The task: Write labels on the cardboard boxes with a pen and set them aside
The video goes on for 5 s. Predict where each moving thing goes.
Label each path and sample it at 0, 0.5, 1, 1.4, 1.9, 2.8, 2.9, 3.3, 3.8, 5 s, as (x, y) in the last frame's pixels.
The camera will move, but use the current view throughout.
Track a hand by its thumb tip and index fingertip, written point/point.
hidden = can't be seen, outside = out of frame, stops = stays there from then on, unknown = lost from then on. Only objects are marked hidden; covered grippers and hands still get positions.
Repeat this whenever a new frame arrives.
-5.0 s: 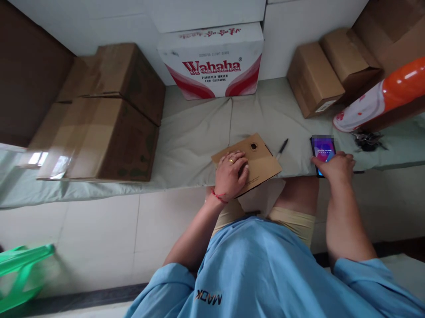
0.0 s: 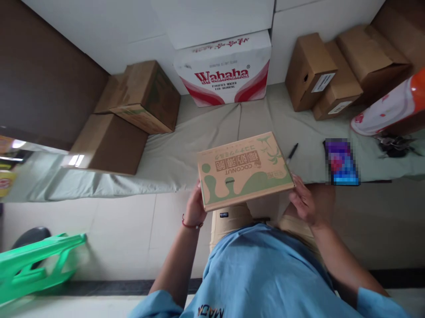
green-printed coconut cardboard box: (244, 171) (245, 152) (252, 165) (234, 166) (225, 156) (253, 144) (251, 150) (247, 161) (244, 155) (232, 133)
left hand: (202, 183)/(209, 179) (181, 191)/(199, 184) (179, 195)/(192, 172) (198, 182)/(192, 169) (179, 169)/(190, 172) (229, 191)/(214, 158) (204, 182)/(191, 150) (197, 181)/(190, 158) (202, 177)/(211, 182) (172, 179)/(177, 159)
right hand: (288, 193)/(280, 175) (304, 186)/(296, 163) (299, 182)/(304, 153) (279, 190)/(271, 177) (267, 184)/(262, 173) (310, 169)/(300, 163) (317, 171)/(306, 155) (294, 177)/(299, 149) (290, 174)/(285, 164) (273, 162)/(279, 122)

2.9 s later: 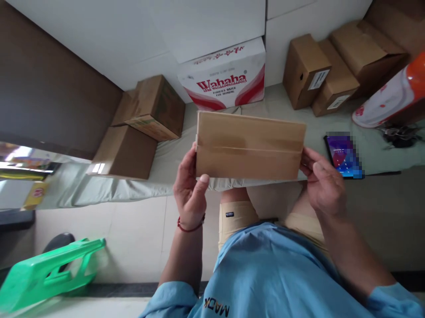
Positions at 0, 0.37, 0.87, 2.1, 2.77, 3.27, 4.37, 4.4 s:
green-printed coconut cardboard box: (250, 147) (247, 158) (245, 153) (231, 133) (255, 142) (279, 157) (263, 156) (263, 156)
left hand: (208, 178)/(195, 150) (203, 179)/(195, 159) (207, 176)/(216, 181) (180, 178)/(184, 161) (262, 201)/(245, 164) (298, 242)/(303, 209) (245, 173)/(244, 144) (245, 172)/(244, 144)
right hand: (314, 163)/(304, 149) (293, 170)/(295, 143) (290, 168)/(285, 160) (270, 156)/(273, 119) (308, 140)/(306, 130) (328, 173)/(330, 172) (301, 148)/(293, 139) (301, 148)/(293, 139)

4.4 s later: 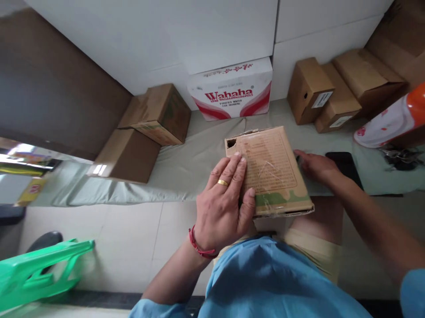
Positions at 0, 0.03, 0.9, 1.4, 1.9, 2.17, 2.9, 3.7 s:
black and clear pen: (297, 158) (298, 157) (305, 84) (255, 109) (249, 112) (247, 115) (253, 105) (249, 107)
left hand: (249, 190)/(250, 161) (249, 189)/(249, 161) (273, 180)/(253, 161) (267, 174)/(254, 159) (264, 176)/(255, 158) stops
right hand: (303, 163)/(295, 153) (303, 163)/(295, 153) (247, 115)/(265, 124) (225, 131)/(232, 129) (228, 131)/(243, 136) (231, 134)/(239, 138) (238, 122)/(247, 132) (227, 127)/(237, 132)

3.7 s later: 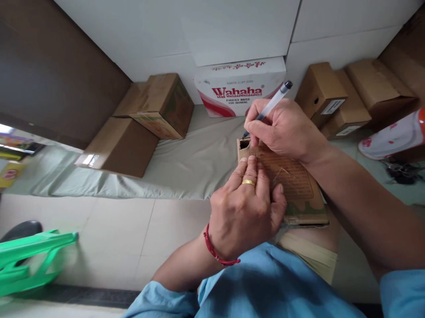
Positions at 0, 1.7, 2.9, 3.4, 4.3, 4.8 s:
green-printed coconut cardboard box: (284, 182) (263, 132) (266, 134) (267, 133) (268, 131) (268, 130)
black and clear pen: (268, 109) (311, 158) (306, 169) stops
black smartphone: (372, 186) (372, 186) (355, 195) (303, 206) stops
left hand: (280, 188)/(268, 166) (261, 159)/(246, 139) (265, 168)/(246, 133) (260, 166)/(248, 133) (261, 164)/(248, 132) (261, 166)/(245, 130)
right hand: (242, 127)/(253, 134) (304, 164)/(303, 154) (317, 198)/(329, 184) (254, 209)/(284, 186) (257, 198)/(292, 183) (262, 201)/(297, 185)

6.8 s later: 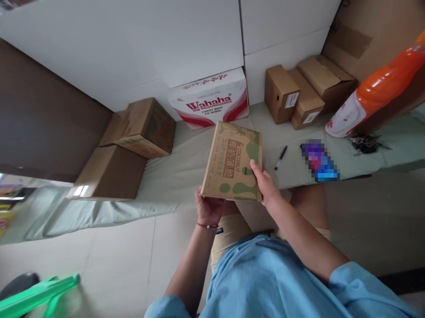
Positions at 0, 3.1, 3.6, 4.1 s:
green-printed coconut cardboard box: (232, 162) (317, 65) stops
green-printed coconut cardboard box: (147, 128) hidden (192, 162) (236, 171)
right hand: (250, 159)/(248, 160) (258, 182)/(252, 177) (270, 170)/(265, 167) (286, 180)/(276, 176)

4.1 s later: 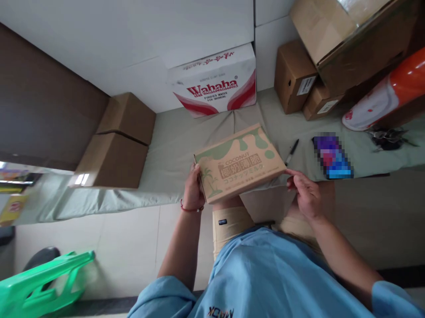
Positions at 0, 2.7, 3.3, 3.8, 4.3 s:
green-printed coconut cardboard box: (240, 164) (274, 165) (269, 190) (271, 220) (260, 182)
left hand: (200, 163)/(209, 160) (240, 210)/(222, 184) (204, 224)/(204, 207) (235, 280)/(245, 257) (210, 225)/(212, 190)
right hand: (294, 177)/(283, 172) (324, 176)/(315, 176) (319, 191)/(310, 189) unknown

